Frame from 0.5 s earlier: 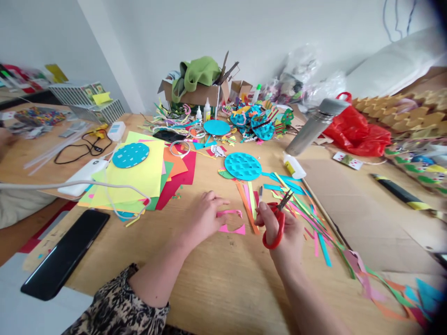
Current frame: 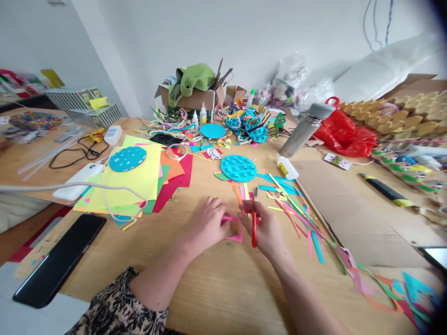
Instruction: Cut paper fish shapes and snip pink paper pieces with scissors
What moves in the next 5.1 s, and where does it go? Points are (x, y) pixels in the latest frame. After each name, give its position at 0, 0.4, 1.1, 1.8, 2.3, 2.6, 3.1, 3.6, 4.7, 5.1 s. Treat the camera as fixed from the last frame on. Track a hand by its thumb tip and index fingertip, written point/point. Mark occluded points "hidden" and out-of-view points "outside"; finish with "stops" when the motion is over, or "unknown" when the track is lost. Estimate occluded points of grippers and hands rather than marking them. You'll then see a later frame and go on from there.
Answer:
red-handled scissors: (254, 217) (262, 216) (252, 228) (240, 233) stops
pink paper with fish-shaped cutout: (233, 228) (230, 210) (218, 206) stops
left hand: (227, 219)/(231, 220) (235, 209)/(229, 197) (229, 205)/(226, 206) (229, 207)/(227, 208) (229, 207)/(227, 204) (230, 208)/(227, 208) (230, 210)/(228, 210) (232, 210)/(228, 210) stops
right hand: (238, 213)/(241, 206) (241, 212)/(243, 207) (234, 216)/(238, 232) (221, 226)/(239, 247) (223, 221)/(237, 243) (223, 222)/(237, 243) (224, 221)/(236, 245) (225, 220)/(234, 243) (223, 223)/(237, 245) (223, 223)/(237, 245)

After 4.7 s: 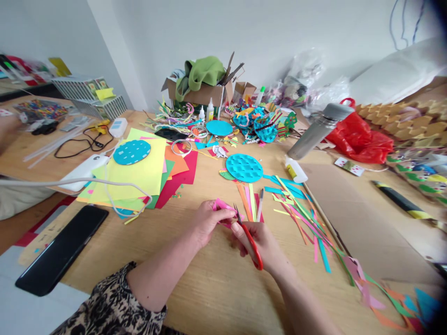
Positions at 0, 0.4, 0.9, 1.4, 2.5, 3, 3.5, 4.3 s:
pink paper with fish-shaped cutout: (223, 208) (224, 208) (225, 208) (224, 208) (225, 210) (225, 212) (233, 200) (230, 198)
left hand: (239, 213)/(234, 214) (240, 212)/(234, 214) (239, 213)/(234, 216) (240, 213)/(234, 216) (237, 215)/(234, 218) (230, 197)/(224, 188) (236, 209)/(234, 213) (233, 210)/(234, 211)

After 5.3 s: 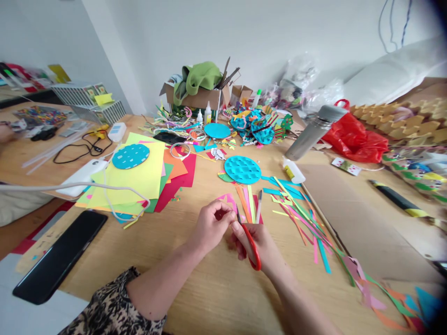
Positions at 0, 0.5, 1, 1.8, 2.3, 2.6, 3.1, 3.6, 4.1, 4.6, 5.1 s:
pink paper with fish-shaped cutout: (228, 202) (228, 202) (229, 202) (230, 200) (230, 200) (232, 200) (236, 201) (236, 202) (240, 203) stops

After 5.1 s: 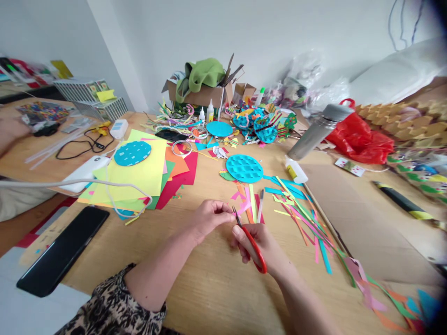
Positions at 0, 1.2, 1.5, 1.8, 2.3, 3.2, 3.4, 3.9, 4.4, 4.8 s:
pink paper with fish-shaped cutout: (242, 202) (245, 202) (246, 202) (247, 203) (246, 204) (250, 210) (253, 213) (251, 209) (250, 210) (238, 226)
left hand: (237, 218)/(233, 219) (231, 207)/(226, 212) (240, 215)/(237, 217) (238, 214)/(234, 215) stops

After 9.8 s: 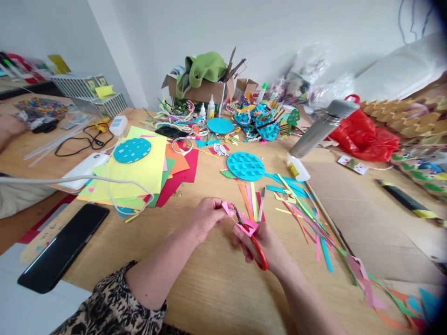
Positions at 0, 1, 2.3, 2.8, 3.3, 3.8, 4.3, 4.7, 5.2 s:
red-handled scissors: (251, 236) (255, 233) (252, 239) (251, 235) (259, 219) (268, 219) (270, 218) (267, 218) (271, 222)
pink paper with fish-shaped cutout: (241, 221) (251, 224) (244, 234) (233, 208) (230, 206) (240, 216) (244, 215) (245, 215) (244, 210)
left hand: (237, 212)/(233, 214) (208, 208)/(203, 214) (237, 222)/(235, 220) (230, 204)/(224, 204) (230, 207)/(228, 206) (240, 218)/(240, 216) (245, 223)/(242, 222) (246, 223)/(245, 218) (239, 219)/(244, 219)
right hand: (227, 228)/(240, 245) (235, 220)/(242, 241) (235, 225)/(235, 252) (231, 230)/(236, 249) (239, 214)/(239, 208) (249, 212)/(247, 208) (253, 212)/(253, 211) (249, 209)/(249, 216) (249, 211)/(253, 217)

